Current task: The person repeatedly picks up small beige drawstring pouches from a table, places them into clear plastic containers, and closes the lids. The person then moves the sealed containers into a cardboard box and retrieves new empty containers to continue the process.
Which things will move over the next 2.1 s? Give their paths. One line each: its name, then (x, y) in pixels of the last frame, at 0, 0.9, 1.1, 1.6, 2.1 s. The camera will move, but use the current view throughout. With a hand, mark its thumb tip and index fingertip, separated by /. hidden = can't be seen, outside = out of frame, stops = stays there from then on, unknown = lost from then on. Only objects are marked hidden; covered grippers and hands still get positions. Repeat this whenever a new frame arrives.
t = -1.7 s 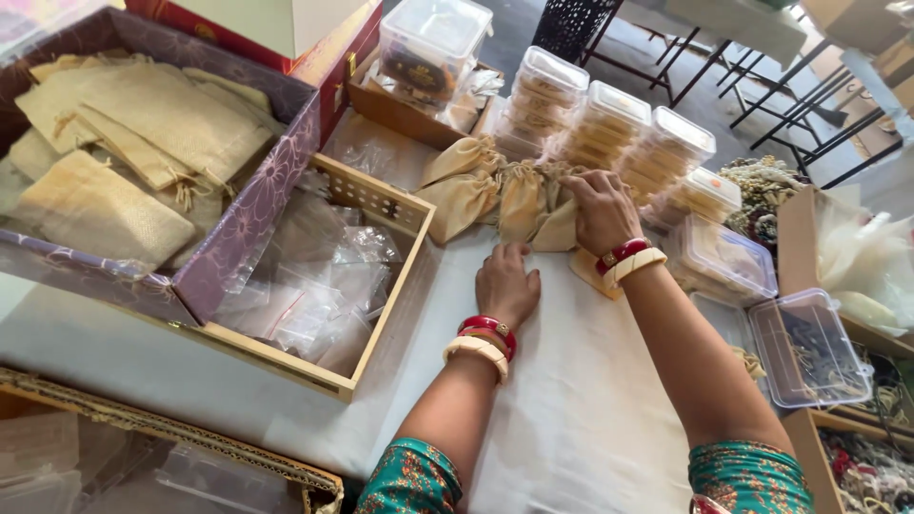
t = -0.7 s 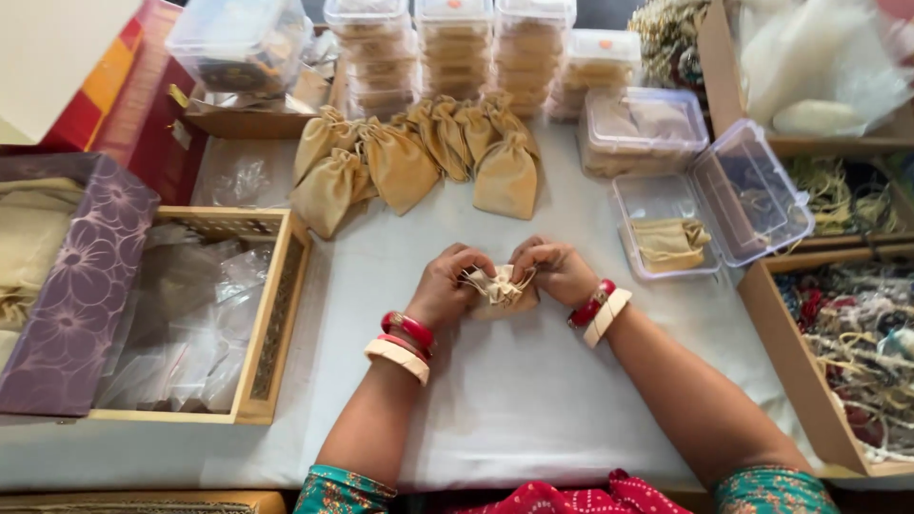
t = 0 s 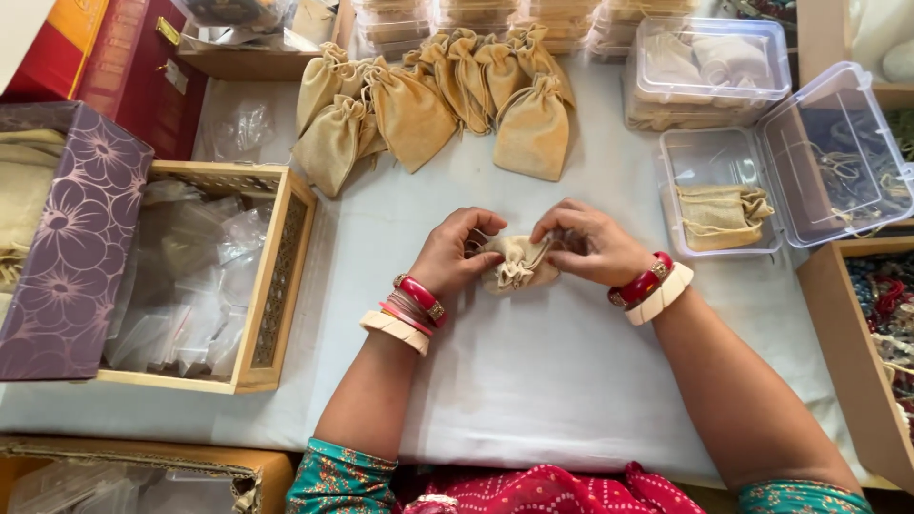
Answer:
left hand: (501, 258)/(498, 226) (501, 258)/(498, 218) (496, 254)/(495, 214) (468, 221)/(471, 218) (511, 243)/(521, 217)
right hand: (551, 260)/(537, 241) (533, 241)/(523, 226) (519, 283)/(512, 259) (523, 283)/(516, 264) (523, 282)/(520, 265)

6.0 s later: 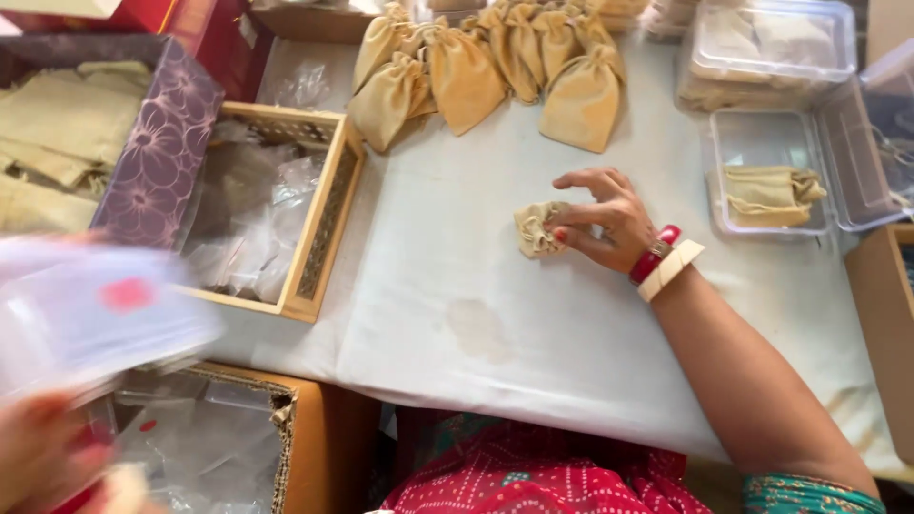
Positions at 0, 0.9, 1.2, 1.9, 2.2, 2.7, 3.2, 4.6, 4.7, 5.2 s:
beige drawstring pouch: (541, 230) (572, 213) (573, 212) (555, 218) (553, 231) (578, 182) (563, 197) stops
small clear plastic container: hidden (554, 147) (566, 153) (543, 155) (541, 179) (575, 198) (576, 181) (568, 193) stops
right hand: (557, 235)/(553, 224) (558, 218)/(581, 168) (558, 224)/(585, 147) (566, 230)/(599, 170) (567, 247)/(573, 207) (606, 188)/(612, 159) (584, 202)/(587, 171) (606, 240)/(590, 216) (602, 241)/(593, 215) (604, 233)/(596, 185)

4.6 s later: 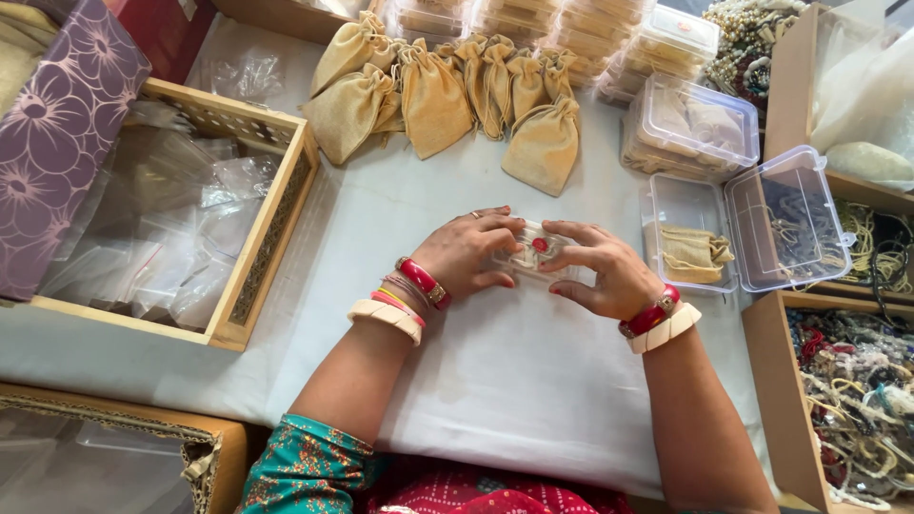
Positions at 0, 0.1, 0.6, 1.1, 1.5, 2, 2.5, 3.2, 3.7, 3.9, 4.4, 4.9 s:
beige drawstring pouch: (534, 251) (533, 252) (535, 253) (568, 159) outside outside outside stops
small clear plastic container: (536, 250) (535, 250) (537, 251) (568, 157) outside outside outside stops
small clear plastic container: hidden hidden hidden hidden hidden hidden hidden hidden hidden (15, 452) outside (561, 268)
left hand: (511, 284)/(510, 251) (510, 280)/(506, 250) (512, 270)/(510, 244) (475, 193)/(461, 181) (480, 204)/(470, 192) (479, 207)/(471, 195) (460, 158)/(452, 161) (301, 199)/(298, 182) (45, 478)/outside (43, 466)/outside outside (523, 322)/(555, 278)
right hand: (555, 295)/(543, 270) (550, 295)/(545, 268) (551, 286)/(550, 238) (566, 193)/(588, 135) outside outside (466, 296)/(468, 232) (580, 225)/(559, 238) (547, 224)/(544, 227) (539, 219)/(540, 221) (549, 263)/(544, 262) (620, 278)/(614, 248)

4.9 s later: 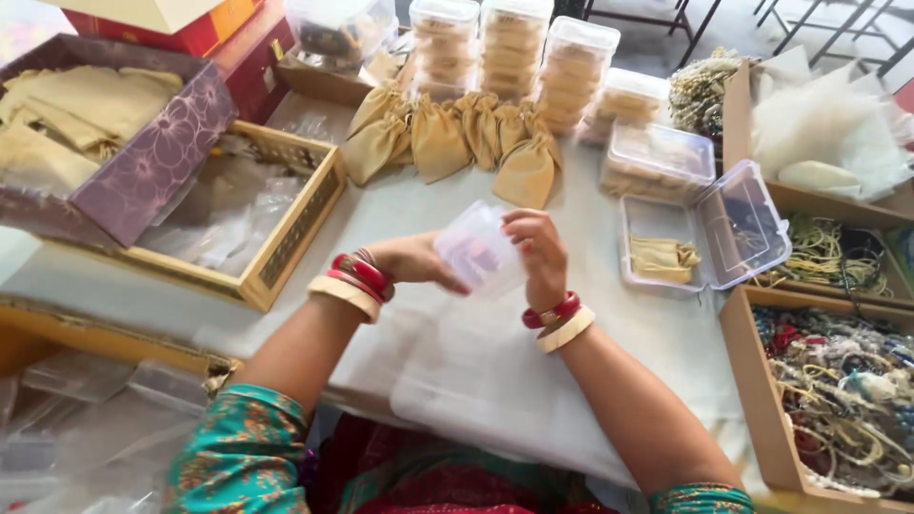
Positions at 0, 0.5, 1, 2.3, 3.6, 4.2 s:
small clear plastic container: (481, 250) (455, 234) (476, 242) (491, 255) (488, 269) (488, 269)
beige drawstring pouch: (527, 171) (527, 171) (527, 171) (527, 171) (491, 244) (484, 264)
left hand: (460, 299)/(490, 269) (415, 204)/(414, 169) (459, 274)/(467, 204) (463, 290)/(465, 202) (469, 240)/(465, 219) (449, 250)/(468, 246)
right hand: (515, 249)/(512, 228) (461, 263)/(460, 234) (483, 259)/(479, 229) (539, 189)/(532, 186) (494, 238)/(491, 214) (507, 248)/(497, 245)

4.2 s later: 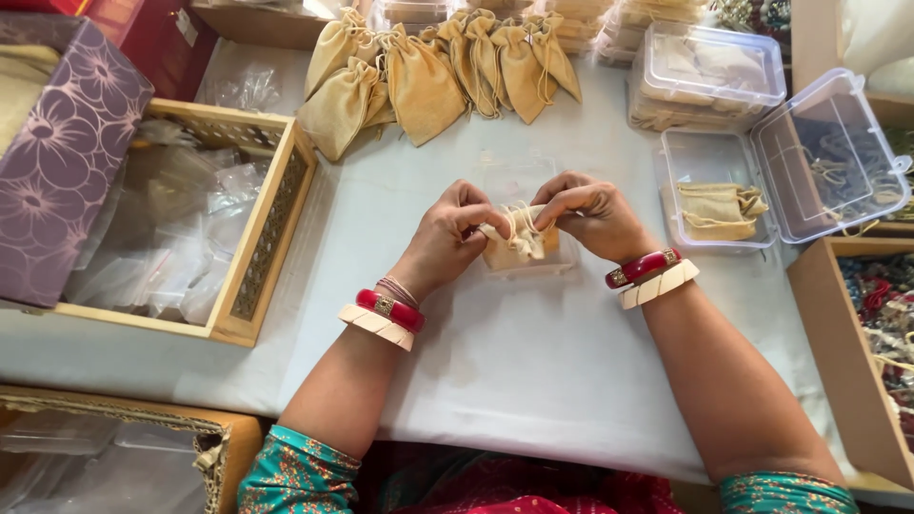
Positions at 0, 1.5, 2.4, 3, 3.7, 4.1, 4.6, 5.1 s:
small clear plastic container: (530, 250) (530, 250) (530, 250) (540, 252) (530, 255) (528, 256) (527, 258) (555, 219)
beige drawstring pouch: (518, 238) (530, 250) (538, 256) (543, 250) (533, 258) (530, 259) (525, 261) (553, 221)
left hand: (479, 238)/(504, 233) (506, 250)/(508, 225) (507, 248)/(522, 252) (522, 271)/(511, 261) (512, 296)/(514, 236) (500, 287)/(503, 245) (500, 285)/(495, 250) (499, 214)/(478, 192)
right hand: (550, 224)/(538, 224) (555, 246)/(554, 244) (547, 234)/(529, 230) (573, 173)/(568, 147) (567, 285)/(543, 260) (556, 302)/(557, 265) (552, 293)/(553, 270) (573, 251)/(572, 210)

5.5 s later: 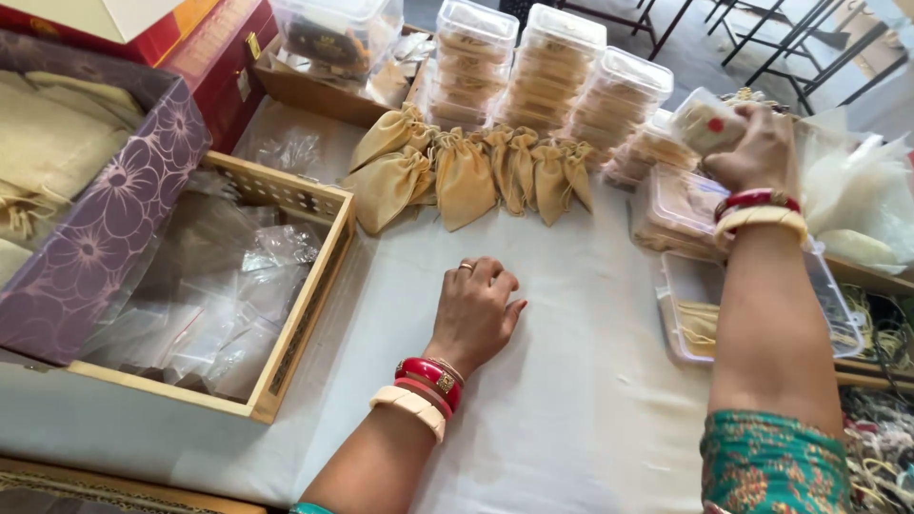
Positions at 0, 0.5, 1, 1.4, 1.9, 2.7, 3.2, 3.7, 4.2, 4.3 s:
small clear plastic container: (708, 124) (690, 116) (670, 105) (672, 100) (689, 117) hidden hidden hidden hidden hidden
beige drawstring pouch: (707, 126) (688, 120) (688, 120) (688, 121) (688, 121) hidden hidden hidden hidden hidden
left hand: (522, 303)/(512, 288) (521, 308)/(514, 291) (518, 308)/(512, 290) (519, 307)/(512, 289) (508, 289)/(507, 262) (454, 278)/(455, 274) (100, 393)/(85, 396) (29, 465)/(38, 436) (32, 483)/outside (33, 472)/outside
right hand: (703, 158)/(736, 113) (697, 133)/(703, 104) (654, 101)/(664, 72) (659, 95)/(664, 68) (586, 175)/(587, 157) (543, 366)/(516, 377) (568, 280)/(546, 288) (564, 275)/(552, 284) (578, 302)/(564, 313) (580, 306)/(567, 318)

